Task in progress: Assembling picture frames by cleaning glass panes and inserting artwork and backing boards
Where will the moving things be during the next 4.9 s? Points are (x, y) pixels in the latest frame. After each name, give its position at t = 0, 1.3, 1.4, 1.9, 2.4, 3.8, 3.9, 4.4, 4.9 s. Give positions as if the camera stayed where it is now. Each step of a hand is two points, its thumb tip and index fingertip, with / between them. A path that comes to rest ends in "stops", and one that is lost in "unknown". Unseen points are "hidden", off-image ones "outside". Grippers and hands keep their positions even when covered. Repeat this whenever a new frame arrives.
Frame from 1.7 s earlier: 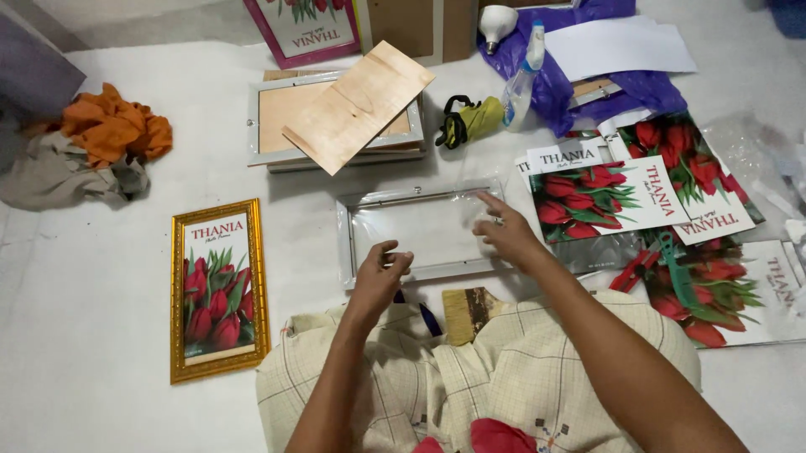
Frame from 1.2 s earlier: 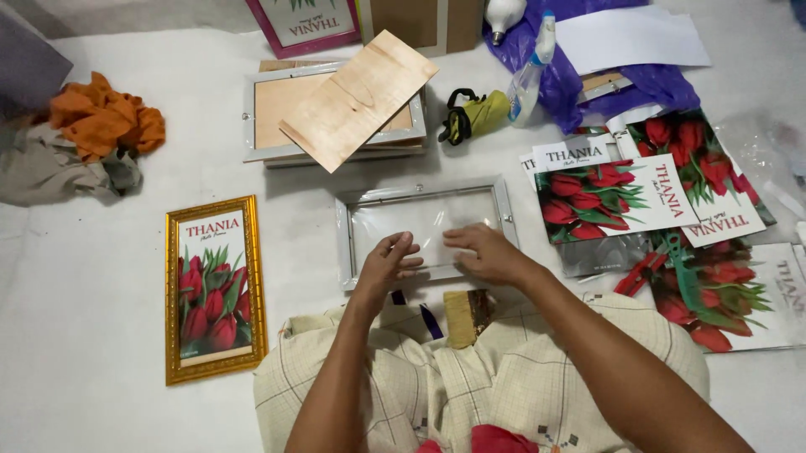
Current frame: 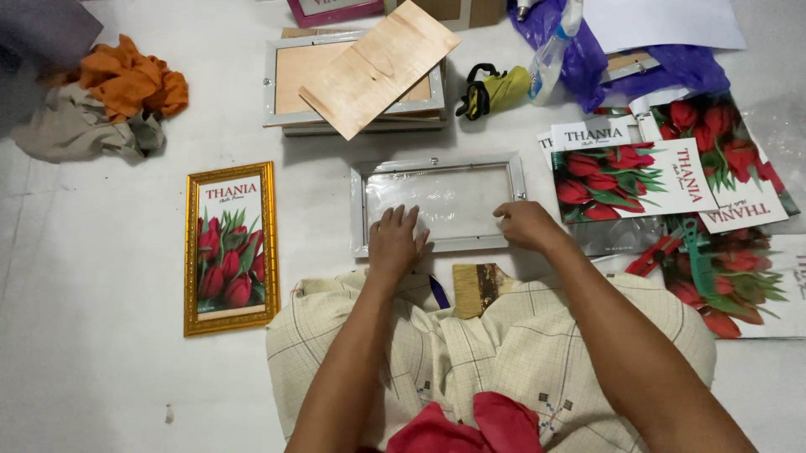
left hand: (422, 229)/(413, 208) (413, 223)/(383, 196) (407, 222)/(375, 195) (406, 225)/(382, 198) (426, 228)/(402, 202) (421, 230)/(404, 200) (420, 234)/(403, 202) (399, 230)/(364, 219) (402, 228)/(369, 213)
right hand: (506, 222)/(496, 217) (538, 215)/(530, 218) (540, 218)/(540, 220) (537, 226)/(544, 233) (493, 219)/(491, 206) (520, 207)/(522, 201) (523, 208)/(523, 204) (505, 214)/(508, 204) (548, 202)/(556, 200)

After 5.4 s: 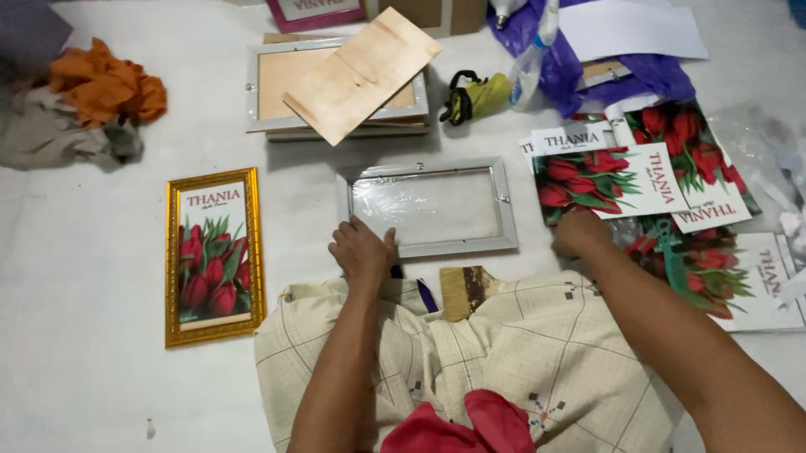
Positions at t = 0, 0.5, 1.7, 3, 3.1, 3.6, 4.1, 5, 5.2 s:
grayscale print with white back: (567, 138) (567, 138) (560, 185) (578, 84) (576, 87) (607, 77) (612, 69) (581, 124) (570, 143)
red tulip THANIA print: (609, 182) (609, 182) (588, 164) (619, 166) stops
left hand: (393, 231)/(353, 219) (394, 236)/(357, 222) (387, 233)/(369, 220) (385, 220)/(381, 215) (403, 213)/(401, 210) (578, 196)/(569, 186) (546, 191)/(529, 167) (345, 231)/(321, 223) (329, 217)/(310, 224)
right hand: (563, 243)/(572, 238) (562, 240)/(575, 236) (585, 188)/(591, 192) (620, 135)/(614, 136) (619, 136)/(611, 136) (624, 129)/(613, 133) (619, 126)/(603, 140) (611, 174)/(614, 179) (581, 197)/(604, 206)

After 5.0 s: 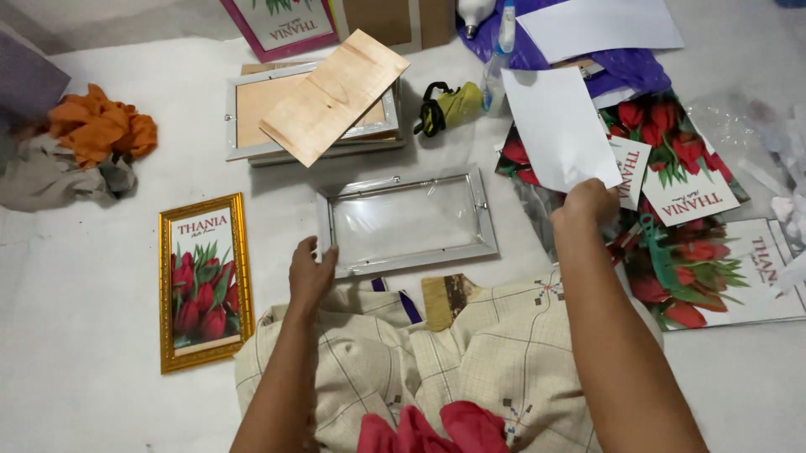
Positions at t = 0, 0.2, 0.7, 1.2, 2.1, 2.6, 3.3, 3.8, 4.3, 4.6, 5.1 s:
silver picture frame: (405, 223) (402, 221) (405, 222) (418, 220) (401, 204) (402, 184) (423, 177) (413, 262) (374, 221) (332, 206) (354, 228)
clear plastic film: (408, 219) (408, 219) (408, 219) (418, 216) (406, 204) (406, 184) (424, 177) (414, 264) (377, 224) (335, 205) (355, 225)
grayscale print with white back: (560, 130) (551, 149) (543, 160) stops
left hand: (337, 246)/(315, 240) (321, 234)/(305, 241) (328, 231)/(314, 240) (332, 231)/(331, 245) (330, 229)/(330, 220) (325, 226)/(323, 214) (275, 219)/(326, 209) (352, 232)/(368, 216) (312, 230)/(313, 211) (285, 236)/(277, 222) (312, 251)/(316, 255)
right hand: (601, 177)/(605, 182) (572, 202)/(597, 209) (483, 219)/(499, 218) (485, 211)/(487, 215) (450, 201)/(505, 139) (494, 165)/(495, 157) (468, 195)/(462, 173) (455, 231)/(434, 212) (482, 169)/(449, 193) (468, 184)/(430, 214) (446, 220)/(437, 215)

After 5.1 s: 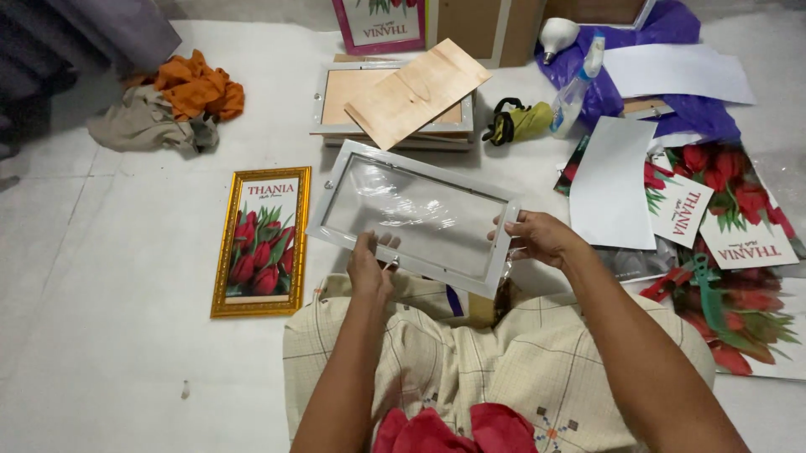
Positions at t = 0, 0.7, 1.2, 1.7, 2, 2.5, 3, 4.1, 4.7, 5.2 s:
silver picture frame: (413, 218) (474, 218) stops
clear plastic film: (413, 215) (469, 216) (465, 219) (442, 218) (434, 223) (349, 215) (358, 208) stops
grayscale print with white back: (612, 182) (612, 182) (612, 182) (612, 182) (612, 182) (606, 185) (609, 187) (657, 169) (638, 166) (654, 161)
left hand: (369, 232)/(371, 237) (436, 252)/(430, 266) (405, 242)/(377, 234) (470, 253)/(445, 220) (441, 233)/(436, 230) (315, 222)/(282, 233) (432, 255)/(402, 221) (421, 252)/(382, 227) (422, 245)/(395, 220) (455, 252)/(423, 219)
right hand: (505, 224)/(495, 219) (550, 209)/(559, 202) (520, 231)/(533, 214) (473, 233)/(470, 234) (473, 226)/(472, 231) (577, 217)/(589, 233) (591, 224)/(602, 236) (652, 185)/(650, 179) (654, 167)/(642, 160) (671, 166)/(660, 155)

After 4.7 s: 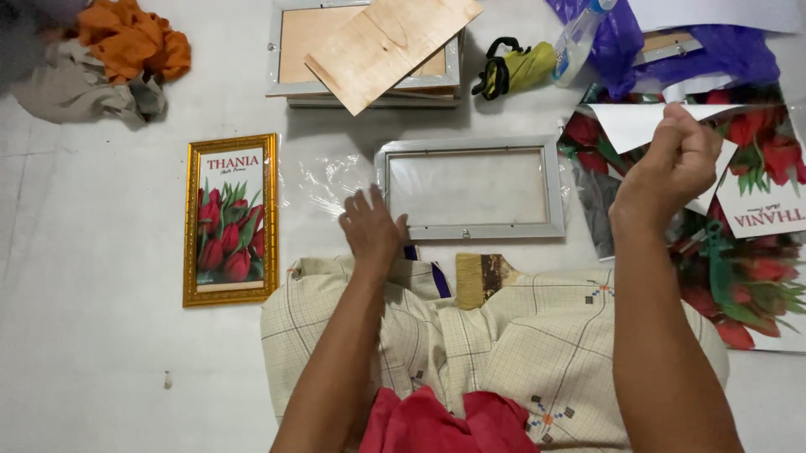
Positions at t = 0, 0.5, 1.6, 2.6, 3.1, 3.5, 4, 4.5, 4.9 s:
grayscale print with white back: (655, 125) (676, 117) (541, 147) (470, 194) (462, 193) stops
left hand: (406, 217)/(374, 191) (442, 225)/(406, 188) (359, 200)/(336, 177) (418, 232)/(417, 202) (420, 236)/(408, 206) (409, 229)/(390, 194) (419, 233)/(419, 217) (426, 242)/(425, 222) (426, 242)/(424, 217)
right hand: (675, 125)/(661, 116) (696, 122)/(683, 106) (587, 145)/(567, 147) (537, 187)/(544, 195) (533, 196)/(544, 179) (523, 214)/(562, 189) (517, 219)/(564, 190) (520, 217)/(562, 188) (501, 210)/(524, 164)

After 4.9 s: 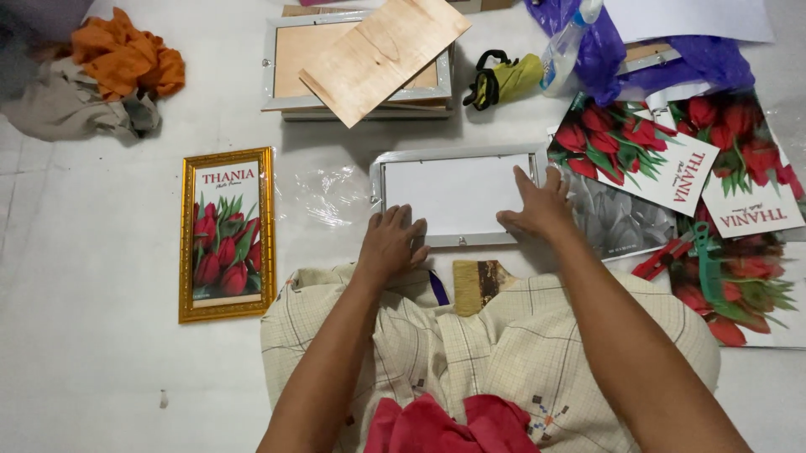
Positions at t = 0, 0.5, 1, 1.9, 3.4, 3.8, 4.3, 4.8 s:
clear plastic film: (324, 195) (324, 195) (324, 195) (328, 203) (347, 185) (415, 193) (436, 201) (459, 192)
left hand: (426, 247)/(423, 223) (422, 244)/(420, 222) (402, 218)/(383, 193) (317, 195)/(301, 211) (360, 197)/(337, 191) (427, 209)/(430, 202) (455, 229)/(457, 203) (440, 236)/(431, 205)
right hand: (498, 214)/(519, 169) (503, 219)/(519, 177) (496, 224)/(513, 178) (495, 222)/(512, 179) (467, 209)/(480, 191) (455, 201)/(453, 201) (489, 196)/(488, 192) (468, 194)/(512, 183)

